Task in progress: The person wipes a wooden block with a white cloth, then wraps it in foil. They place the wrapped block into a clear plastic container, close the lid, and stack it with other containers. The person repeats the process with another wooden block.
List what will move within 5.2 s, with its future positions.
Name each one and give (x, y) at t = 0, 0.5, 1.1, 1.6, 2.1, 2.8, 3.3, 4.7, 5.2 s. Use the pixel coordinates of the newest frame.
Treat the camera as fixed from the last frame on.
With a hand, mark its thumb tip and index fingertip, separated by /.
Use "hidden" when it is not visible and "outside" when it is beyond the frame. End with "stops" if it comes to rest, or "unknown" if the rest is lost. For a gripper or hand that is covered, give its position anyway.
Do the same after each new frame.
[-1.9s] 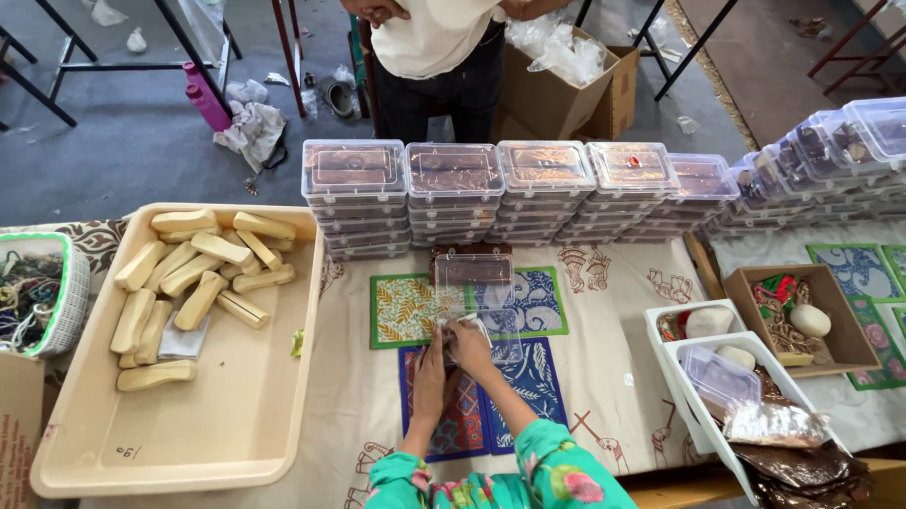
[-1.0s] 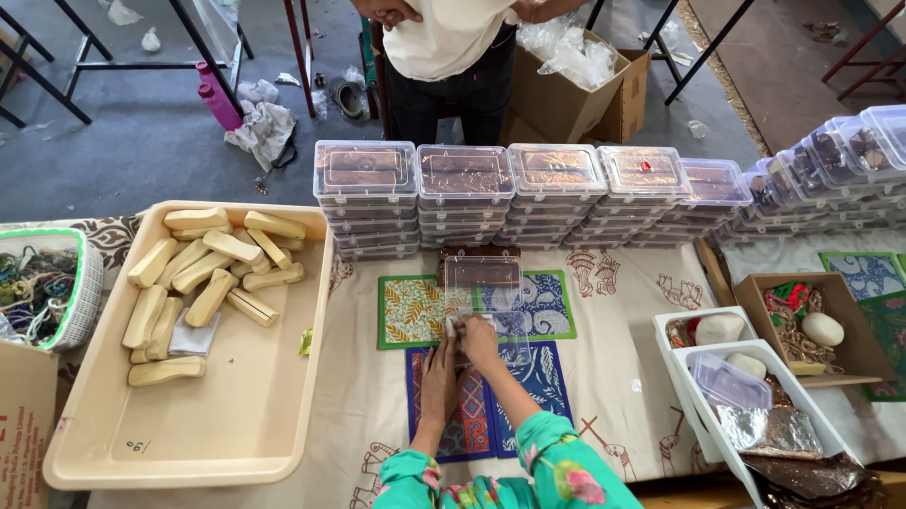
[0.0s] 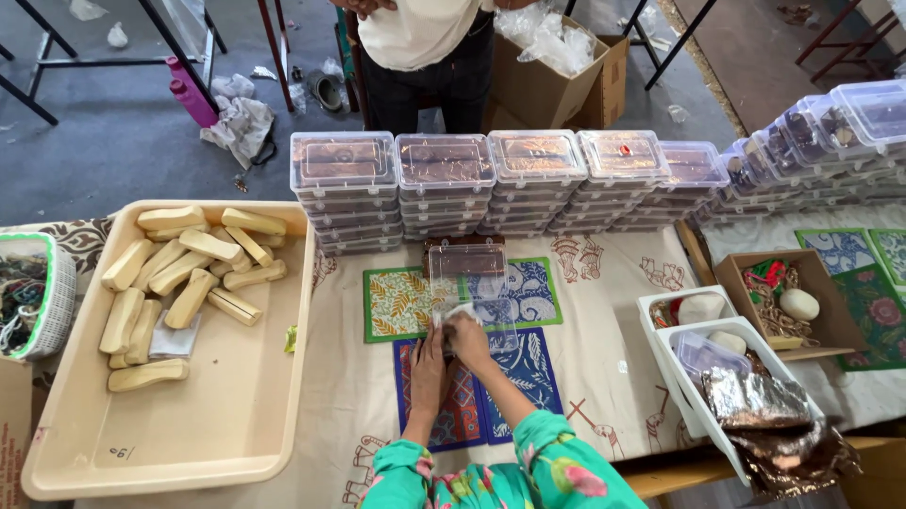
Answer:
white cloth: (457, 317) (484, 325) (457, 321) (480, 331) (396, 318) (332, 367) stops
copper foil-wrapped block: (464, 263) (464, 263) (464, 263) (464, 263) (464, 263) (464, 263) (465, 257) (463, 311) (482, 333)
left hand: (458, 361)/(436, 327) (466, 356)/(437, 326) (442, 360)/(439, 327) (464, 361)/(436, 329) (456, 364)/(437, 343) (464, 355)/(436, 323) (436, 277)/(445, 255) (447, 336)/(443, 312) (473, 349)/(472, 318)
right hand: (450, 334)/(446, 326) (493, 325)/(487, 323) (454, 327)/(448, 319) (477, 337)/(479, 335) (406, 335)/(400, 325) (503, 315)/(505, 290) (517, 316)/(522, 287) (513, 307)/(517, 292) (502, 339)/(501, 317)

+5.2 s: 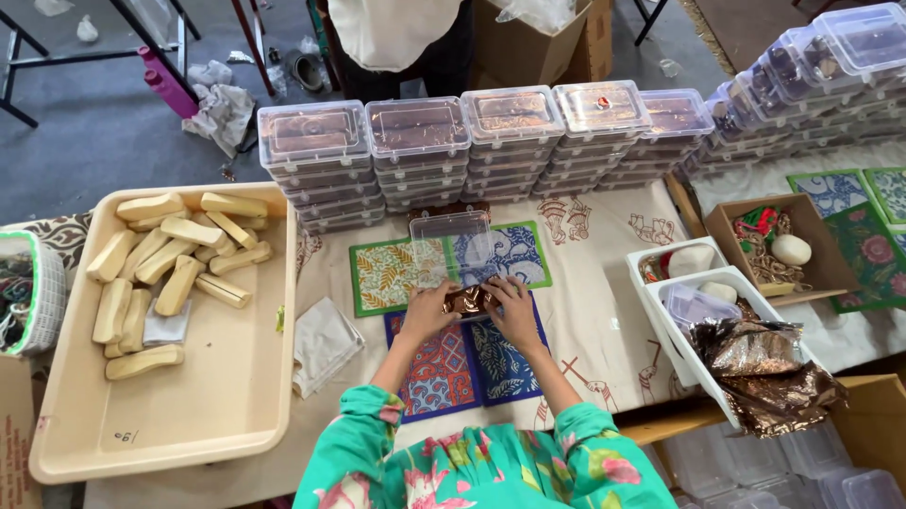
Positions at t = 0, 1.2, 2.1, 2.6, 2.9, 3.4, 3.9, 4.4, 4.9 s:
clear plastic container with hinged lid: (456, 276) (456, 276) (456, 276) (456, 276) (456, 276) (456, 276) (461, 278) (473, 280) (475, 278)
copper foil-wrapped block: (469, 301) (472, 305) (452, 309) (454, 310) (453, 309) (452, 310) (474, 309) stops
left hand: (460, 317)/(456, 286) (458, 321)/(453, 294) (441, 316)/(432, 295) (443, 301)/(437, 282) (433, 312)/(434, 294) (421, 292)/(418, 281) (401, 256)/(408, 249) (430, 231)/(435, 210) (437, 235)/(433, 211)
right hand: (487, 304)/(485, 282) (499, 301)/(491, 270) (466, 320)/(464, 294) (468, 318)/(465, 294) (468, 317)/(464, 292) (469, 318)/(468, 292) (489, 272)/(501, 250) (504, 272)/(509, 252) (504, 271)/(508, 251)

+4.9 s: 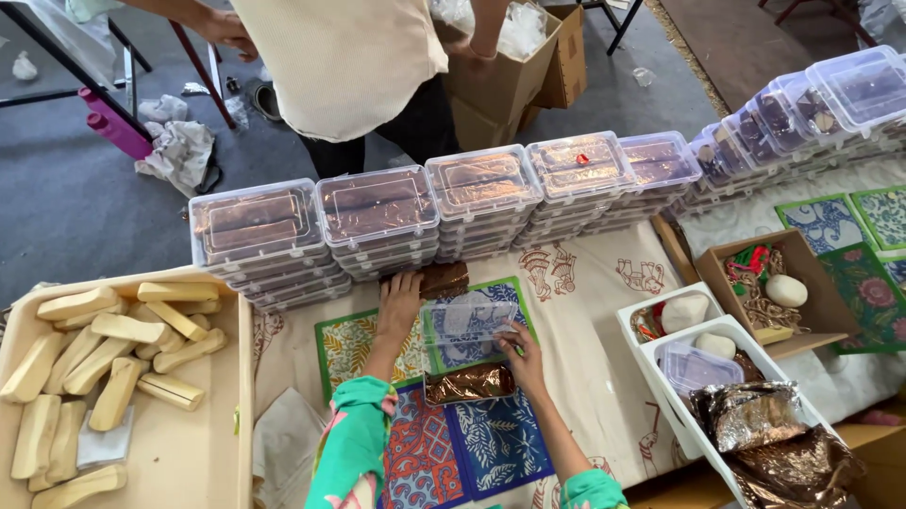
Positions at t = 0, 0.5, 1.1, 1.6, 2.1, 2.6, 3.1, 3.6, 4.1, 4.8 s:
clear plastic container with hinged lid: (470, 353) (467, 353) (470, 351) (460, 369) (470, 355) stops
copper foil-wrapped block: (432, 281) (429, 283) (394, 298) (395, 383) (441, 412) (430, 408) (420, 407) (437, 408) (458, 370) (464, 367)
left hand: (424, 301)/(419, 275) (420, 299)/(421, 278) (398, 326)/(376, 301) (396, 400)/(396, 378) (431, 431)/(443, 419) (423, 426)/(425, 410) (426, 417)/(422, 402) (417, 405)/(380, 368) (438, 370)/(432, 363) (452, 373)/(455, 364)
right hand: (501, 341)/(504, 318) (499, 343)/(502, 320) (500, 341)/(506, 318) (460, 396)/(476, 347) (451, 407)/(432, 406) (458, 409)/(475, 415) (426, 459)/(437, 430) (461, 428)/(456, 405) (489, 359)/(476, 351) (478, 360)/(470, 353)

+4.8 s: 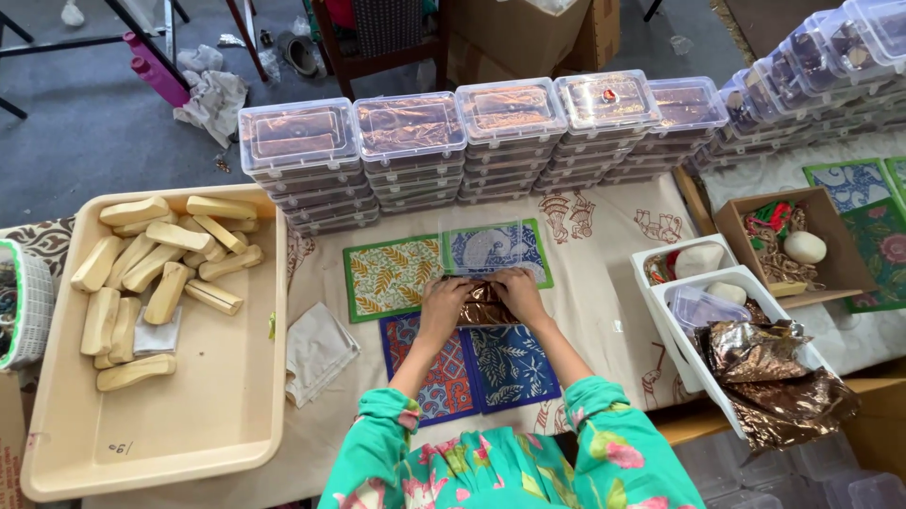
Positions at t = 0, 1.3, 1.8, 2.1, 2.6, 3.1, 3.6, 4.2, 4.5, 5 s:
clear plastic container with hinged lid: (483, 280) (482, 283) (472, 284) (472, 284) (473, 300) stops
left hand: (468, 295)/(471, 286) (445, 293)/(445, 282) (438, 295)/(434, 287) (419, 278)/(410, 269) (426, 274)/(426, 277) (442, 300)/(440, 275) (472, 340)/(458, 289) stops
right hand: (494, 284)/(486, 278) (517, 295)/(517, 283) (509, 288)/(512, 268) (517, 265)/(516, 257) (522, 263)/(503, 260) (504, 287)/(498, 261) (489, 304)/(485, 278) (494, 341)/(485, 277) stops

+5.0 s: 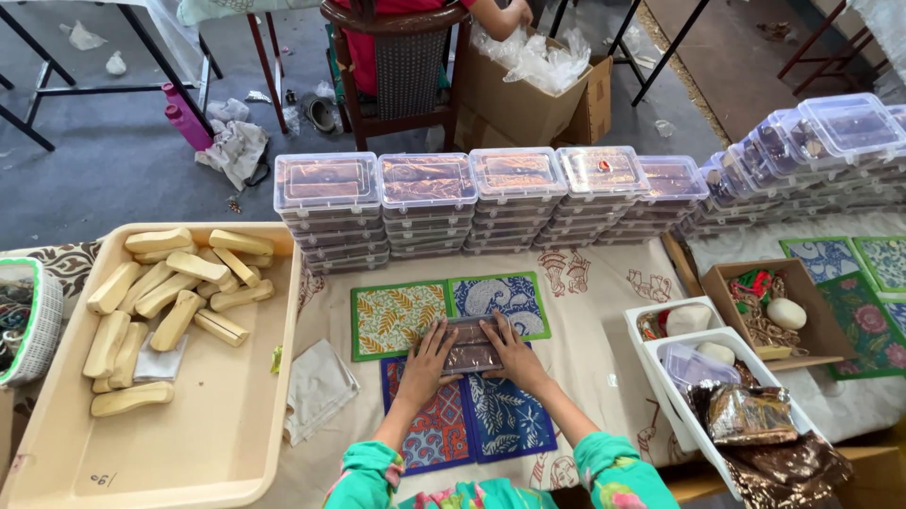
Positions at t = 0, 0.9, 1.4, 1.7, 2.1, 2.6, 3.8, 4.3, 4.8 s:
white cloth: (319, 389) (315, 378) (310, 379) (436, 353) (500, 339) (479, 322) (476, 351) (446, 340) (477, 328)
clear plastic container with hinged lid: (469, 344) (466, 343) (469, 349) (470, 353) (463, 349) (454, 342) (453, 342) (470, 344) (451, 340)
left hand: (461, 380)/(455, 329) (358, 398)/(336, 377) (332, 378)/(323, 380) (421, 338)/(420, 341) (459, 321)/(457, 315) (435, 381)/(414, 365) (432, 387)/(422, 364) (439, 396)/(426, 376) (424, 376)/(423, 357)
right hand: (484, 378)/(482, 320) (485, 380)/(482, 320) (485, 381)/(484, 322) (486, 372)/(490, 313) (505, 327)/(516, 296) (461, 352)/(467, 317) (467, 371)/(473, 339) (428, 353)/(435, 320) (455, 334)/(469, 304)

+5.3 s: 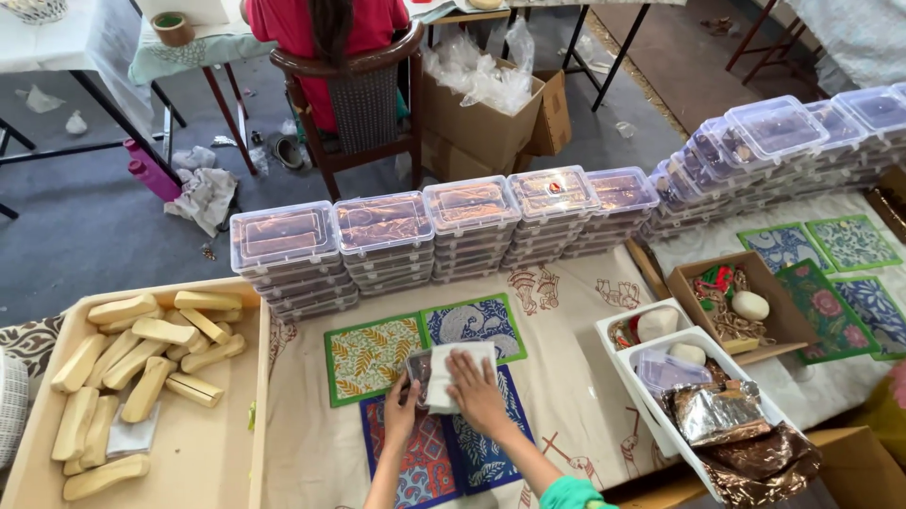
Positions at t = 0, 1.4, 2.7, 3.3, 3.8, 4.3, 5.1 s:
white cloth: (460, 372) (438, 396) (464, 395) (469, 394) (446, 413) (445, 403) (584, 378)
clear plastic container with hinged lid: (436, 378) (457, 402) (433, 399) (448, 407) (424, 387) (442, 393) (419, 406)
copper foil-wrapped block: hidden hidden hidden (437, 411) (407, 375) (407, 390) (406, 415)
copper foil-wrapped block: hidden hidden hidden (460, 405) (433, 366) (433, 378) (433, 398)
left hand: (421, 385)/(406, 373) (439, 424)/(418, 403) (400, 406)/(399, 403) (427, 392)/(435, 389) (398, 383)/(405, 375) (404, 394)/(421, 382) (371, 403)/(399, 386)
right hand: (448, 388)/(449, 357) (425, 410)/(429, 376) (469, 373)/(462, 372) (469, 379)/(463, 371) (427, 453)/(419, 412) (432, 430)/(423, 391) (550, 400)/(564, 365)

